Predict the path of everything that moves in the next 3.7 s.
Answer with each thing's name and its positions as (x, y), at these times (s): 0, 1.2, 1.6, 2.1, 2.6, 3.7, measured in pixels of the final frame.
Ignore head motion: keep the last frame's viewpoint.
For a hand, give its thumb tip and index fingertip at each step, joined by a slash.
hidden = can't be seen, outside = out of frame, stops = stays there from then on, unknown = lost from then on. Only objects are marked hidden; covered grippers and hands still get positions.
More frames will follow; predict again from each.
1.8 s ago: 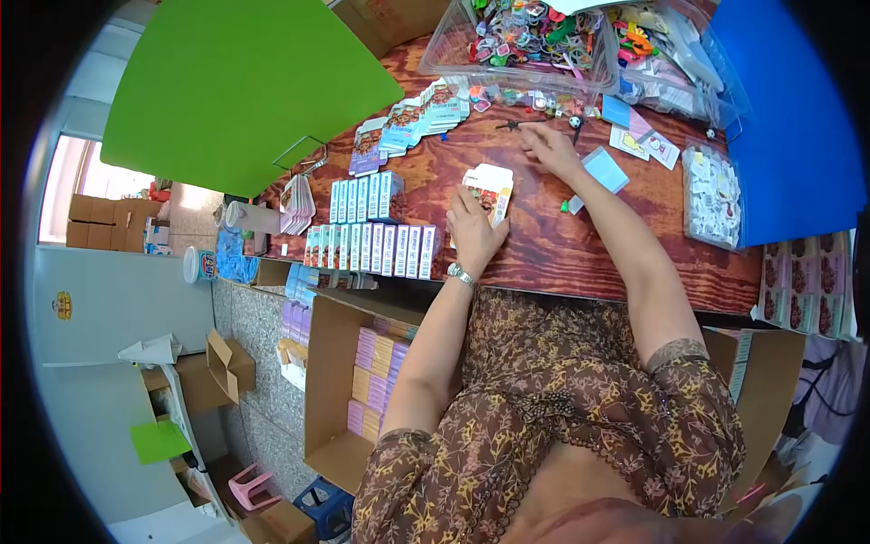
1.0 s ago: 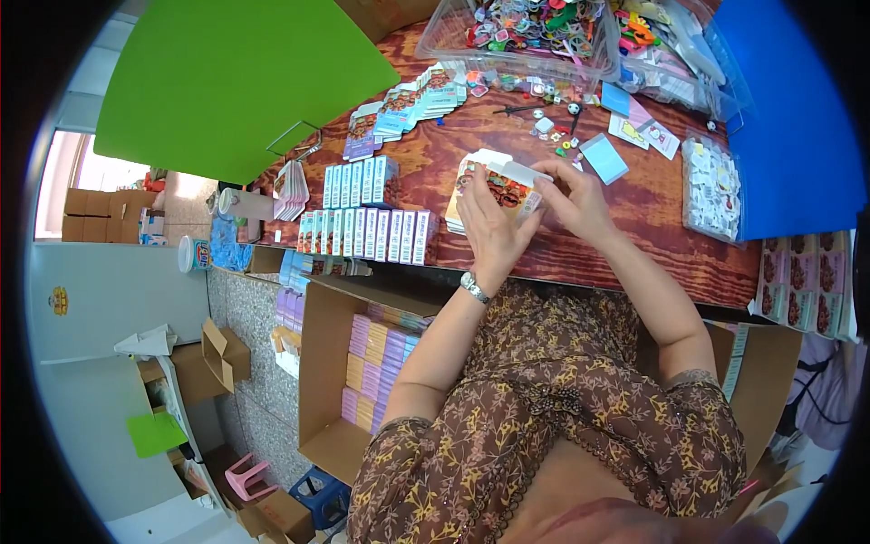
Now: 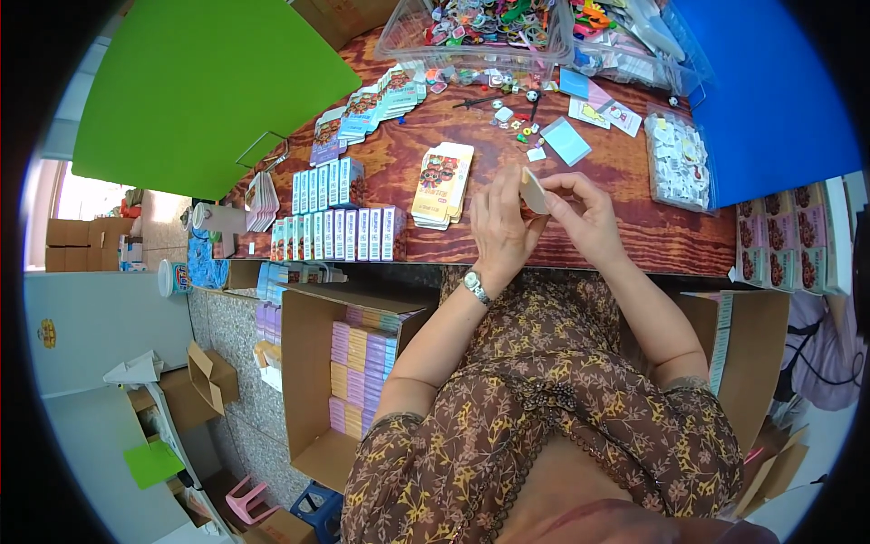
yellow printed carton: (530, 194) (565, 209) (593, 206) (604, 187) stops
yellow printed carton: (440, 182) (440, 182) (440, 182) (448, 166) (521, 183) (544, 192)
left hand: (543, 210)/(517, 167) (573, 236)/(557, 175) (493, 189)/(463, 158) (464, 185)/(412, 153) (530, 201)/(495, 162) (541, 211)/(517, 161)
right hand: (548, 198)/(541, 184) (578, 206)/(578, 180) (617, 185)/(611, 175) (604, 172)/(602, 150) (535, 203)/(528, 180) (554, 212)/(553, 177)

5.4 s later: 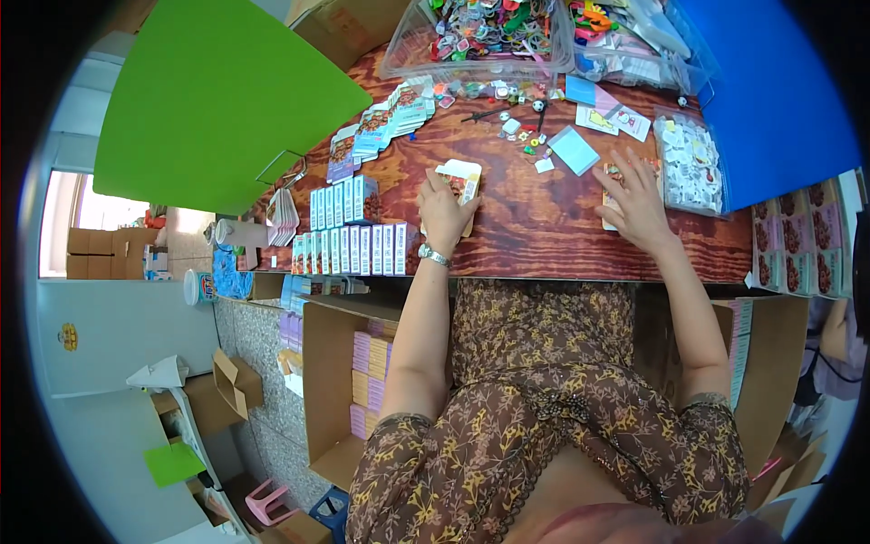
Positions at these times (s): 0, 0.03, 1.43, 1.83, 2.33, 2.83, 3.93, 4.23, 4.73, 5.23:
yellow printed carton: (459, 184) (461, 182) (529, 199) (535, 197) (542, 198) (535, 207) (538, 216) (547, 218) (642, 179) (661, 236)
yellow printed carton: hidden hidden (452, 204) (452, 204) (452, 204) (452, 204) (452, 204) (452, 204) (469, 190) (475, 190)
left hand: (477, 198)/(429, 169) (478, 199)/(429, 168) (532, 217)/(497, 179) (543, 221)/(507, 172) (549, 223)/(537, 190) (545, 224)/(507, 177) (539, 226)/(514, 180) (554, 233)/(531, 185) (492, 210)/(438, 178) (492, 213)/(452, 178)
right hand: (603, 208)/(598, 174) (597, 210)/(592, 174) (536, 223)/(538, 199) (547, 226)/(552, 199) (570, 196)/(563, 186) (556, 206)/(548, 192) (555, 230)/(548, 203) (560, 219)/(554, 202) (657, 147)/(658, 127) (572, 192)/(562, 167)

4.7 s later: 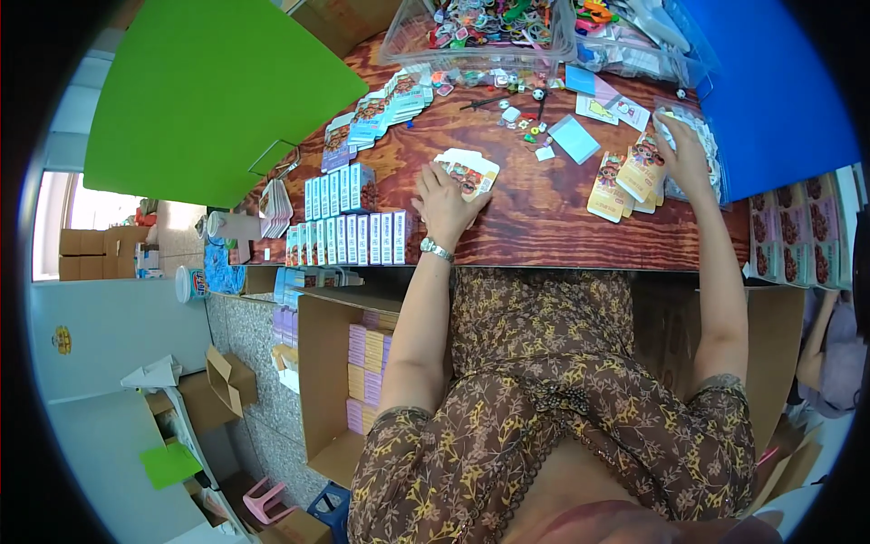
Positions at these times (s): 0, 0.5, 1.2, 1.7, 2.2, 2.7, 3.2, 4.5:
yellow printed carton: (643, 167) (668, 224) stops
yellow printed carton: (468, 177) (473, 177) (527, 176) (544, 186) (541, 184) (544, 187) (549, 200) (640, 170)
left hand: (490, 198)/(435, 166) (490, 200)/(450, 165) (546, 198)/(495, 150) (550, 206)/(522, 160) (543, 213)/(529, 176) (551, 210)/(526, 161) (546, 215)/(532, 167) (481, 185)/(430, 158)
right hand: (657, 136)/(658, 117) (573, 179)/(564, 154) (546, 199)/(548, 175) (556, 184)/(556, 168) (548, 213)/(547, 190) (559, 188)/(553, 173) (561, 201)/(554, 184) (659, 144)/(659, 126)

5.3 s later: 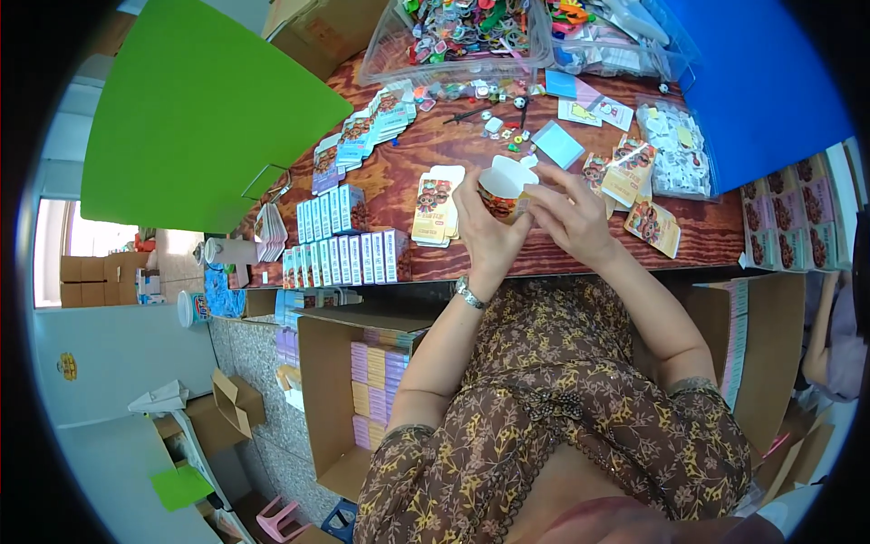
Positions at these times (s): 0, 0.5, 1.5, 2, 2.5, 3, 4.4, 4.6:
yellow printed carton: (504, 192) (534, 200) (532, 212) (562, 176) (550, 167) stops
yellow printed carton: (434, 208) (434, 208) (434, 208) (434, 208) (441, 181) (504, 196) (538, 209) (563, 176)
left hand: (527, 209)/(477, 170) (538, 222)/(516, 186) (538, 224)/(513, 182) (487, 199)/(439, 172) (459, 196)/(404, 174) (526, 212)/(477, 176) (544, 232)/(519, 183) (493, 198)/(447, 167)
right hand: (535, 206)/(531, 187) (550, 181)/(543, 174) (548, 228)/(546, 193) (581, 151)/(576, 132) (551, 182)/(543, 156) (526, 219)/(522, 199) (540, 209)/(535, 184) (585, 150)/(583, 130)

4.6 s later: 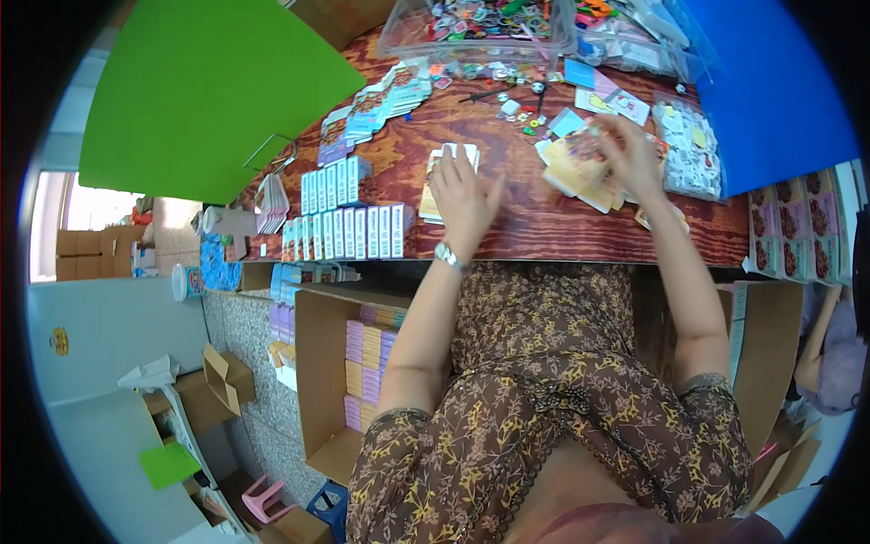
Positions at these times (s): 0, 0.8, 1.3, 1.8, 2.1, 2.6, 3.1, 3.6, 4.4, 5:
yellow printed carton: (646, 152) (638, 134) (632, 112) stops
yellow printed carton: (578, 160) (575, 128) stops
stack of flat yellow cartons: (447, 181) (452, 171) (450, 168) (456, 173) (452, 173) (439, 183) (445, 183) (486, 164) (287, 170) (301, 168)
left hand: (504, 178)/(460, 144) (466, 183)/(421, 149) (464, 177)/(414, 147) (476, 186)/(419, 155) (462, 184)/(425, 165) (448, 188)/(417, 169) (447, 183)/(432, 157) (487, 180)/(474, 153) (280, 174)/(280, 160) (323, 139)/(311, 114)
right hand: (600, 138)/(599, 118) (648, 183)/(648, 149) (645, 221)/(644, 184) (653, 222)/(641, 189) (645, 217)/(637, 181) (545, 224)/(528, 198) (552, 236)/(534, 213) (560, 251)/(545, 216) (540, 234)/(532, 212) (596, 159)/(581, 112)

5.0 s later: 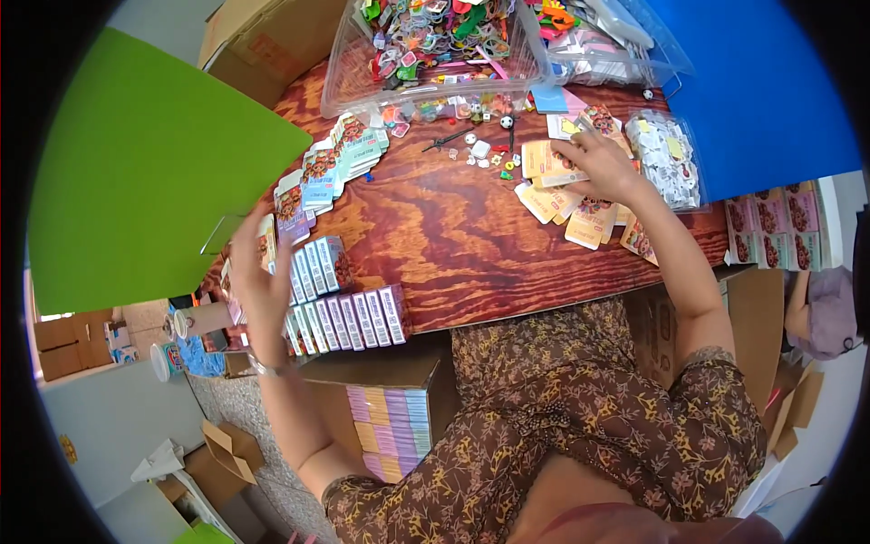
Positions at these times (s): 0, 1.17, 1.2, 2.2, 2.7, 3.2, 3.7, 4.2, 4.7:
yellow printed carton: (608, 128) (605, 125) (602, 123) hidden hidden (599, 143) stops
yellow printed carton: (552, 162) (503, 257) (502, 258) (494, 260) (495, 237) (508, 251) (512, 257) (504, 260) (498, 261)
blue card packet: (549, 99) (549, 99) (549, 99) (539, 105) (546, 215) (521, 263) (521, 268) (517, 266) (500, 263)
left hand: (285, 237)/(263, 209) (536, 275)/(493, 243) (536, 275)/(491, 242) (520, 273)/(476, 247) (522, 252)/(473, 234) (522, 259)/(486, 240) (519, 267)/(491, 242) (515, 274)/(491, 247) (513, 272)/(478, 243)
right hand: (576, 189)/(554, 141) (620, 141)/(616, 119) (610, 139)/(606, 116) (545, 109)/(561, 93) (575, 195)/(566, 180) (528, 247)/(518, 242) (536, 253)/(519, 239) (531, 273)/(512, 259) (554, 218)/(538, 186)

